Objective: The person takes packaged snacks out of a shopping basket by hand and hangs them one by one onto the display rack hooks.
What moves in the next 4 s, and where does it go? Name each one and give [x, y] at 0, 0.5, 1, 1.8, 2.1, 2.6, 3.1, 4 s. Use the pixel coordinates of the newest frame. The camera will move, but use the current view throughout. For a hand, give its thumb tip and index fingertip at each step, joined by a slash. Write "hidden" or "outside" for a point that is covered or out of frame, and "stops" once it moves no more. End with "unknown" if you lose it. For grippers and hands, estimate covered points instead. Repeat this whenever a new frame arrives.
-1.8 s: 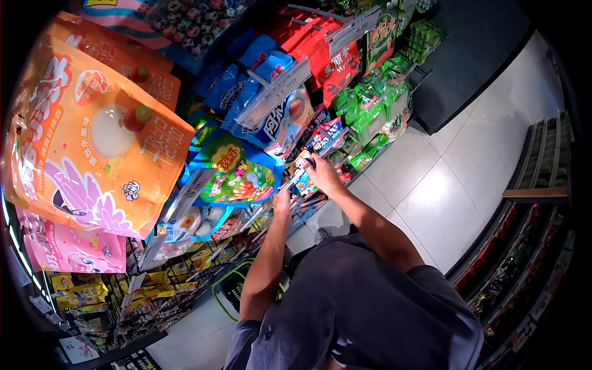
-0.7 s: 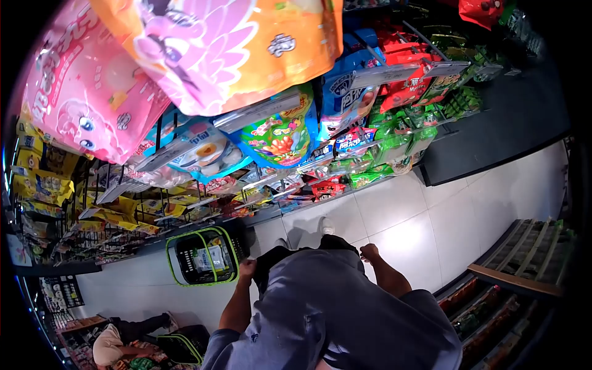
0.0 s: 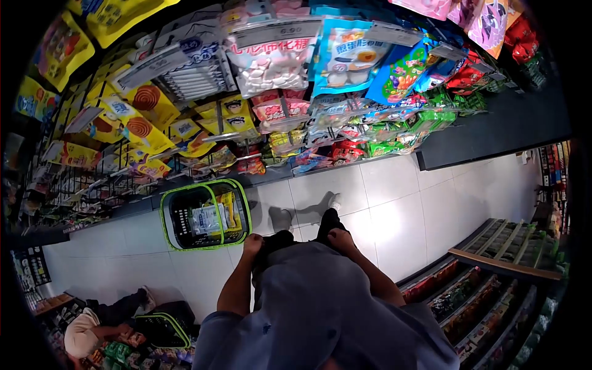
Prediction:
white and blue yogurt candy pouch: [208, 219] [208, 219] [208, 219] [208, 219] [208, 219] [208, 217] [186, 225] [133, 244]
left hand: [262, 236]/[262, 237] [255, 262]/[252, 260] [252, 288]/[250, 285] [193, 290]/[193, 287] [199, 289]/[199, 280] [199, 283]/[198, 273] [193, 267]/[193, 264] [121, 248]/[129, 242]
right hand: [329, 235]/[331, 234] [327, 259]/[327, 259] [315, 283]/[314, 282] [219, 256]/[222, 253] [207, 232]/[213, 229] [215, 227]/[224, 224] [188, 235]/[192, 232] [140, 268]/[140, 245]

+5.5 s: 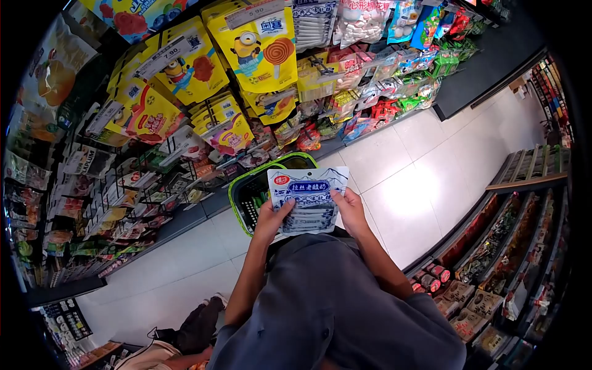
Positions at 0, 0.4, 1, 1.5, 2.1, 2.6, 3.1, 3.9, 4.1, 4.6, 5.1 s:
white and blue yogurt candy pouch: [308, 199] [310, 185] [352, 98] [344, 38] [334, 25] [332, 26] [318, 21] [316, 29] stops
left hand: [292, 202]/[294, 197] [292, 178]/[295, 179] [346, 73]/[335, 74] [343, 11]/[320, 13] [323, 7]/[303, 5] [317, 5]/[300, 5] [311, 14]/[285, 15] [276, 247]/[277, 252] [267, 242]/[269, 245] [269, 231]/[268, 233] [269, 223]/[265, 222]
right hand: [334, 192]/[328, 188] [336, 173]/[330, 170] [372, 90]/[365, 89] [363, 21]/[358, 23] [354, 7]/[350, 8] [352, 6]/[347, 8] [351, 46]/[357, 35] [381, 182]/[380, 184] [355, 196]/[353, 198] [313, 247]/[312, 249] [318, 260]/[319, 261]

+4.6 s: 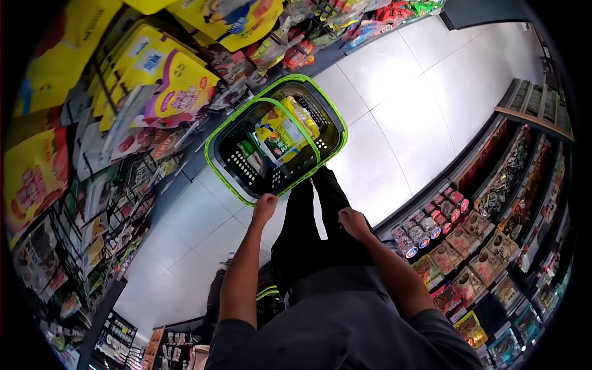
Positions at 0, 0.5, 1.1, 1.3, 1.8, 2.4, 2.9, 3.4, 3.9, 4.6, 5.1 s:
white dried strawberry pouch: [260, 159] [258, 157] [261, 163] [268, 170] [321, 236] [328, 273] [248, 285] [148, 305] [137, 303] [111, 296] [96, 302]
left hand: [276, 197]/[274, 198] [268, 173]/[262, 171] [261, 173]/[259, 171] [265, 184]/[265, 178] [335, 244]/[334, 231] [310, 290]/[310, 278] [252, 305]/[242, 291] [154, 317]/[150, 304] [137, 315]/[135, 304] [110, 313]/[105, 303] [84, 312]/[79, 304]
right hand: [341, 213]/[340, 215] [347, 222]/[347, 222] [346, 218]/[346, 217] [333, 215]/[336, 207] [335, 230]/[330, 203] [345, 276]/[326, 261] [292, 294]/[279, 284] [175, 325]/[170, 314] [156, 319]/[155, 311] [115, 299]/[120, 293] [98, 307]/[102, 302]

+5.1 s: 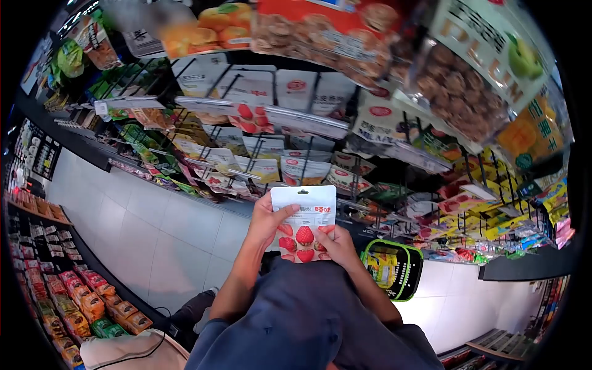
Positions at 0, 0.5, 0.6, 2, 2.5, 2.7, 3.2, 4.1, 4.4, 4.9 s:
white dried strawberry pouch: [303, 223] [248, 156] [247, 149] [242, 111] [251, 120] stops
yellow Minion hawthorn strips pouch: [382, 263] [382, 263] [382, 263] [382, 263] [382, 263] [382, 263] [382, 263] [381, 260] [394, 263] [403, 279]
left hand: [297, 206]/[293, 191] [226, 129]/[224, 117] [224, 123]/[221, 109] [223, 90]/[217, 82] [302, 233]/[303, 233] [328, 264]/[329, 261] [322, 282]/[318, 278] [340, 287]/[335, 288] [351, 286]/[347, 287] [390, 276]/[381, 288]
right hand: [316, 232]/[319, 235] [253, 165]/[260, 171] [251, 158]/[259, 166] [260, 163]/[276, 144] [324, 262]/[325, 261] [347, 280]/[344, 280] [370, 289]/[367, 288] [381, 258]/[378, 258] [395, 264]/[391, 264] [397, 283]/[396, 282]

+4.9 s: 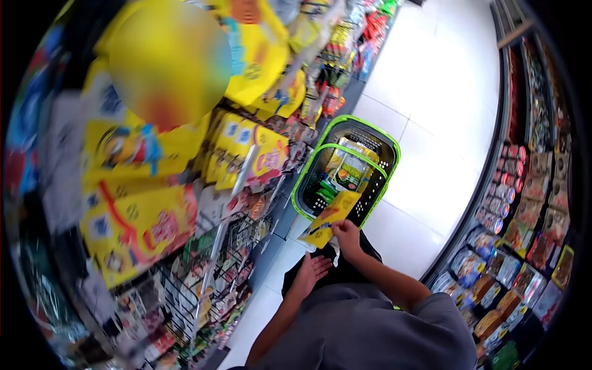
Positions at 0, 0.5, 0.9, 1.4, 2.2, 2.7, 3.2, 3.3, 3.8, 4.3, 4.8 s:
yellow Minion hawthorn strips pouch: [330, 219] [278, 274] [269, 321] [289, 307] [358, 226] [343, 236] [333, 233] [334, 231] [340, 185] [325, 118] [319, 99]
left hand: [306, 252]/[324, 256] [275, 281]/[278, 273] [250, 332]/[255, 326] [264, 329]/[265, 318] [335, 243]/[348, 230] [314, 239]/[316, 230] [306, 232]/[307, 219] [308, 229]/[308, 215] [316, 164]/[312, 165] [295, 94]/[291, 104] [289, 88]/[282, 94]
right hand: [333, 226]/[333, 225] [319, 273]/[320, 270] [281, 318]/[273, 285] [308, 304]/[311, 285] [381, 229]/[371, 211] [359, 223]/[350, 214] [351, 211]/[344, 206] [354, 207]/[348, 203] [360, 149]/[351, 160] [320, 76]/[323, 89] [315, 61]/[321, 75]

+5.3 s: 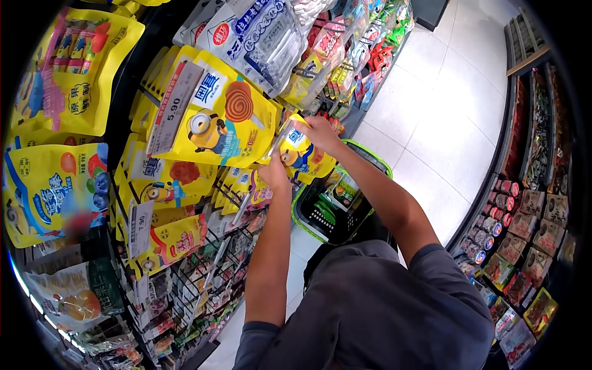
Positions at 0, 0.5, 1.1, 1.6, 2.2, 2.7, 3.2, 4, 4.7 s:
yellow Minion hawthorn strips pouch: [302, 150] [301, 146] [289, 137] [289, 137] [289, 137] [289, 137] [289, 137] [289, 137] hidden
green and yellow dried mango pouch: [343, 190] [343, 190] [343, 190] [343, 190] [346, 190] [334, 204] [318, 237] [293, 274] [243, 289]
left hand: [275, 147]/[271, 148] [273, 142]/[270, 143] [275, 158]/[277, 159] [344, 263]/[329, 253] [335, 265]/[325, 252] [327, 261]/[319, 248] [315, 257]/[308, 246] [284, 291]/[280, 284] [215, 312]/[220, 307]
right hand: [294, 123]/[301, 131] [292, 121]/[301, 125] [347, 194]/[350, 198] [348, 213]/[347, 216] [343, 204]/[343, 205] [344, 203]/[343, 205] [332, 250]/[326, 250] [291, 277]/[286, 279] [244, 315]/[243, 309]

